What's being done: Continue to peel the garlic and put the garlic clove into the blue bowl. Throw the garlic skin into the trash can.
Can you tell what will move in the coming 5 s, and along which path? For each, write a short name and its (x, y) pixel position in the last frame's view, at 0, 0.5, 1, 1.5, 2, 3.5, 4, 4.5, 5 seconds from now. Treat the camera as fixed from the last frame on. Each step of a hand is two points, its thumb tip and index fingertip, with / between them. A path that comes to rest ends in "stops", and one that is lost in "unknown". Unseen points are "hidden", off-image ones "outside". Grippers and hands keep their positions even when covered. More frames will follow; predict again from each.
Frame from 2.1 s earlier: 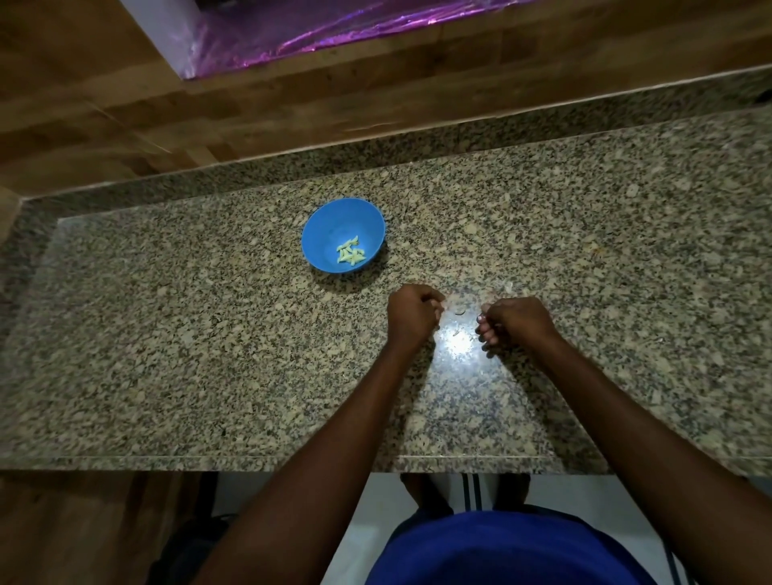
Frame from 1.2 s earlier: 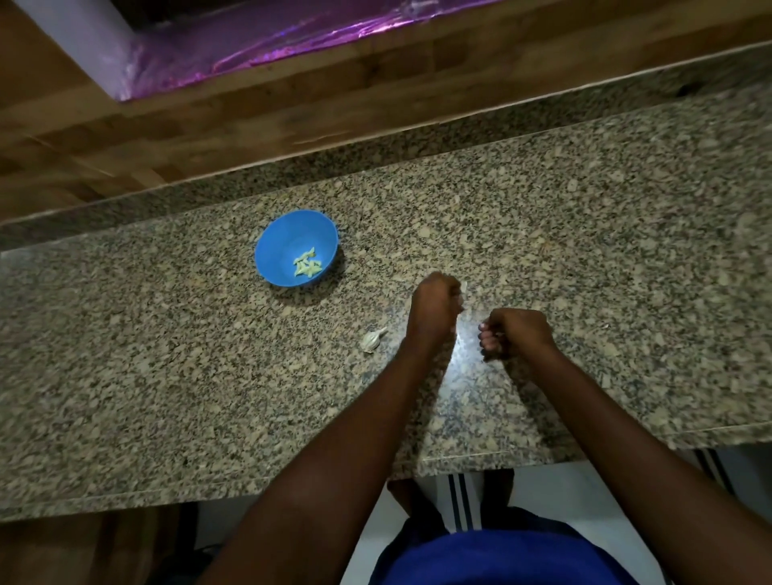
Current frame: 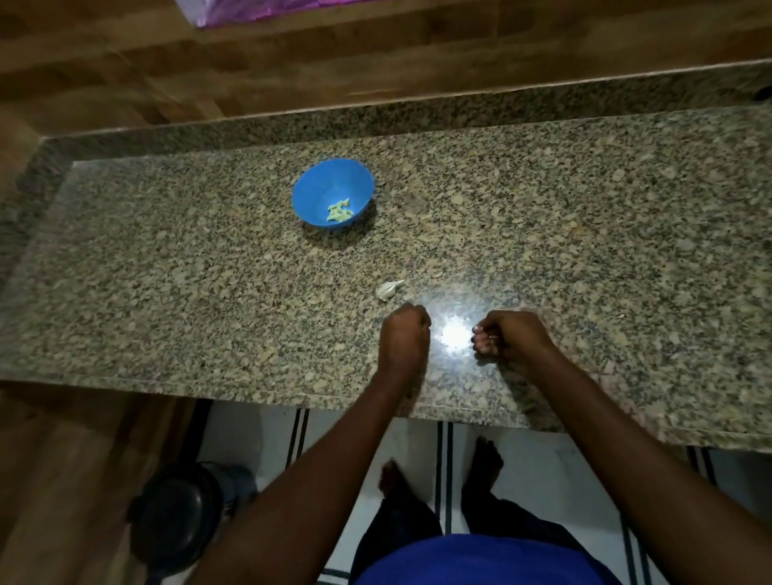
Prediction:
papery garlic skin scraps: (475, 335) (238, 407) (18, 570) outside (155, 538) hidden hidden hidden hidden
left hand: (416, 330)/(424, 331) (237, 410)/(233, 403) (18, 578)/(8, 574) outside (155, 540)/(150, 536) outside (122, 404)/(140, 400) (374, 343)/(369, 320) (351, 313)/(340, 277)
right hand: (481, 331)/(482, 334) (269, 401)/(260, 414) (55, 547)/(49, 562) (71, 572)/(75, 577) (169, 500)/(162, 519) (28, 508)/(30, 516) (183, 382)/(182, 389) (429, 306)/(426, 306) (424, 260)/(426, 265)

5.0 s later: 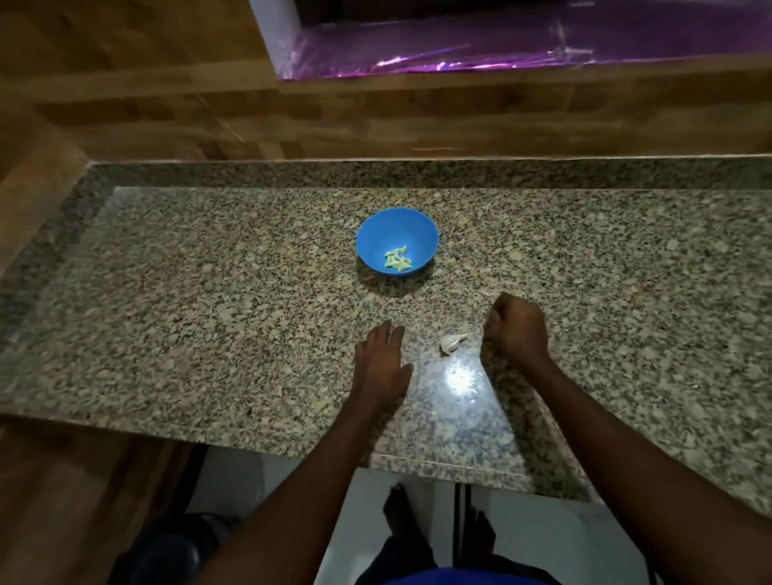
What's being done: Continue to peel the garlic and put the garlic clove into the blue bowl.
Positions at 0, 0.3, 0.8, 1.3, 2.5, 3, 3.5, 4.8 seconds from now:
white garlic bulb piece: (451, 344) (451, 344) (451, 344) (444, 343) (488, 294) (488, 289) (488, 294) (439, 313)
small peeled garlic clove: (492, 310) (406, 237) hidden hidden hidden hidden hidden hidden
left hand: (413, 365)/(401, 326) (412, 363)/(399, 323) (411, 363)/(399, 323) (419, 349)/(432, 322) (478, 302)/(478, 287) (482, 303)/(484, 278) (484, 306)/(485, 280) (422, 332)/(427, 318)
right hand: (494, 316)/(495, 321) (409, 236)/(407, 238) (454, 331)/(461, 328) (453, 351)/(453, 345) (495, 303)/(491, 299) (497, 296)/(489, 291) (496, 302)/(489, 296) (488, 345)/(486, 347)

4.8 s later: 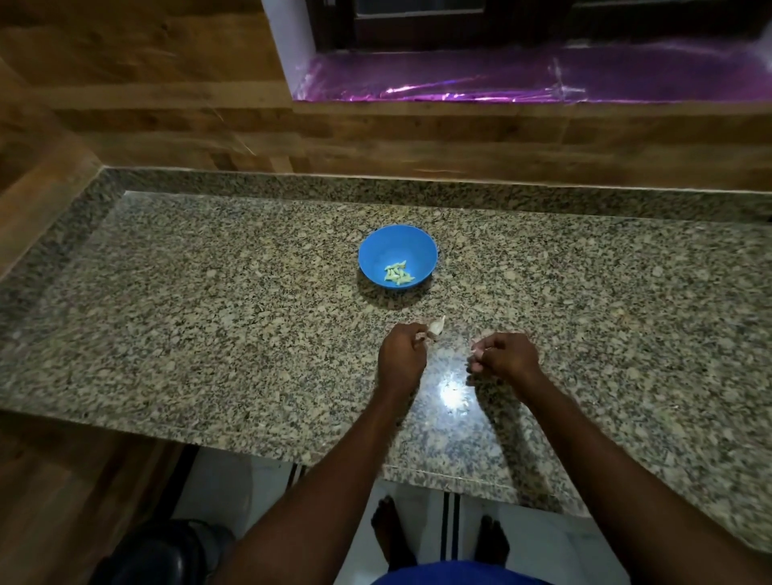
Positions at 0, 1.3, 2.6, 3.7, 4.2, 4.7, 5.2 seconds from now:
left hand: (419, 345)/(424, 331) (462, 345)/(462, 342) (475, 342)/(478, 339) (465, 350)/(467, 351) (452, 365)/(459, 359) (469, 356)/(467, 354) (475, 354)/(478, 345)
right hand: (482, 360)/(479, 362) (468, 348)/(467, 342) (496, 352)/(489, 358) (498, 361)/(491, 364) (487, 357)/(485, 368) (482, 355)/(482, 372) (491, 360)/(490, 361)

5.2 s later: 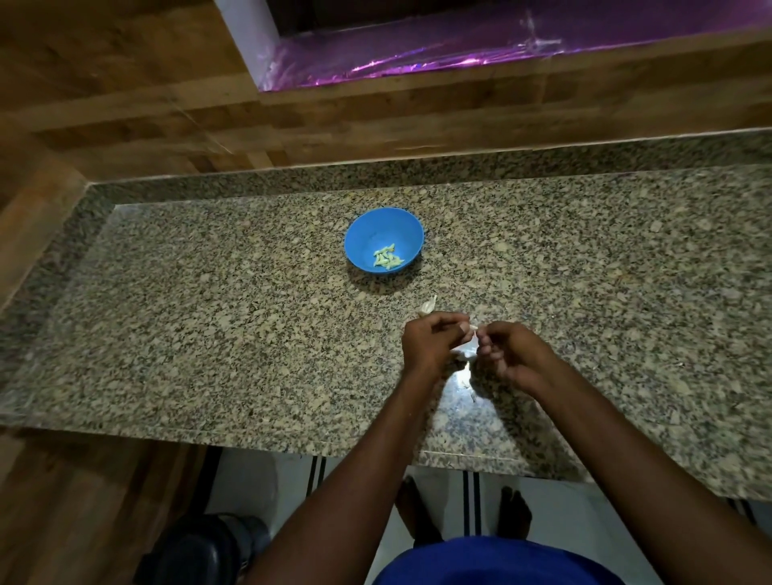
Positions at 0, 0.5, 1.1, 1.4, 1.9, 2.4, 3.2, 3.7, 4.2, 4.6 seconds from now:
left hand: (465, 331)/(467, 322) (466, 335)/(466, 334) (467, 328)/(467, 327) (467, 334)/(466, 334) (468, 325)/(468, 325) (464, 322)/(470, 322) (468, 324)/(472, 321) (467, 324)/(467, 316) (470, 327)/(472, 331) (473, 332)/(471, 340)
right hand: (483, 335)/(480, 337) (485, 329)/(481, 341) (475, 329)/(476, 333) (478, 330)/(480, 335) (475, 324)/(480, 344) (489, 329)/(486, 338) (487, 329)/(485, 332) (479, 313)/(478, 331) (487, 328)/(493, 346) (490, 338)/(492, 343)

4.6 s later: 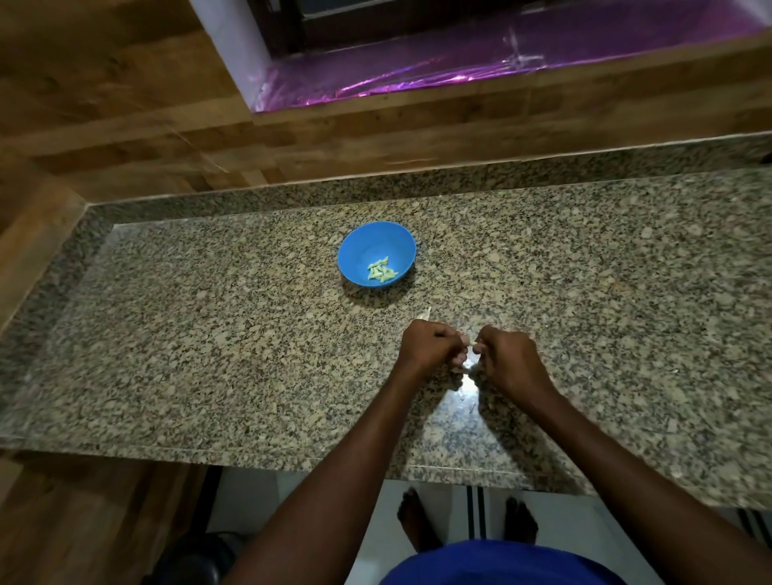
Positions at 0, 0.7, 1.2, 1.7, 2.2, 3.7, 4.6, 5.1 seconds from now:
slender garlic clove: (470, 345) (472, 346) (464, 350) (465, 349) (470, 347) (447, 323) stops
papery garlic skin scraps: hidden hidden hidden hidden hidden (512, 378) (451, 407) (237, 508)
left hand: (466, 345)/(465, 352) (465, 340)/(464, 343) (456, 349)/(455, 352) (465, 349)/(457, 357) (467, 340)/(467, 345) (513, 395)/(503, 382) (441, 419)/(446, 419) (235, 512)/(232, 504)
right hand: (483, 350)/(485, 355) (483, 355)/(480, 351) (477, 357)/(491, 364) (478, 349)/(478, 351) (484, 349)/(492, 356) (527, 364)/(539, 384) (506, 404)/(505, 409) (279, 491)/(276, 496)

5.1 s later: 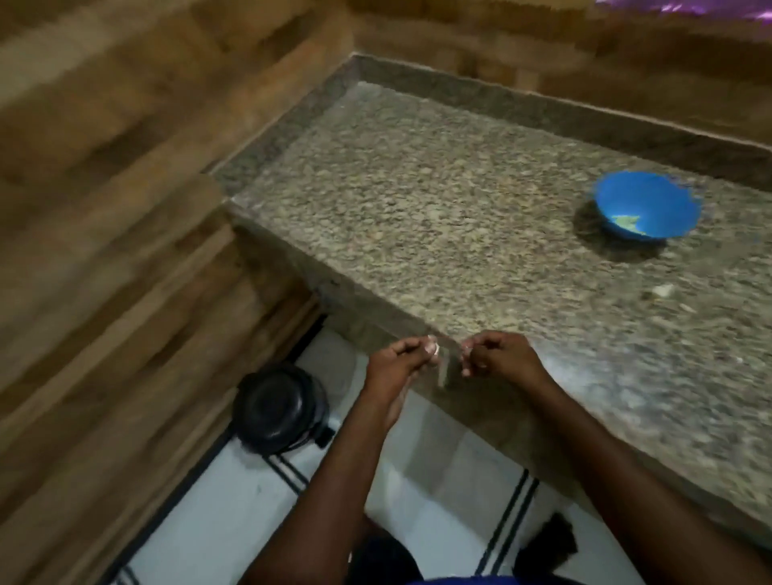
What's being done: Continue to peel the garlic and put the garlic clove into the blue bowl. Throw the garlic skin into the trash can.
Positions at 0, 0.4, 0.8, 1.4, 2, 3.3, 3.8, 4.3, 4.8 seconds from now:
slender garlic clove: (688, 309) (688, 309) (688, 309) (688, 309) (688, 309) (688, 309) (688, 309) (701, 253) hidden
papery garlic skin scraps: (433, 349) (218, 368) (198, 401) (259, 410) hidden hidden hidden hidden hidden
left hand: (434, 350)/(434, 343) (217, 373)/(214, 366) (196, 406)/(194, 399) (251, 407)/(253, 410) (251, 403)/(255, 397) (649, 333)/(658, 332) (638, 353)/(633, 319) (622, 324)/(614, 270) (630, 311)/(612, 269)
right hand: (473, 357)/(467, 359) (245, 358)/(242, 359) (229, 393)/(233, 396) (279, 397)/(282, 394) (266, 392)/(269, 395) (729, 362)/(722, 366) (717, 343)/(733, 343) (707, 261)/(701, 260) (688, 255)/(690, 271)

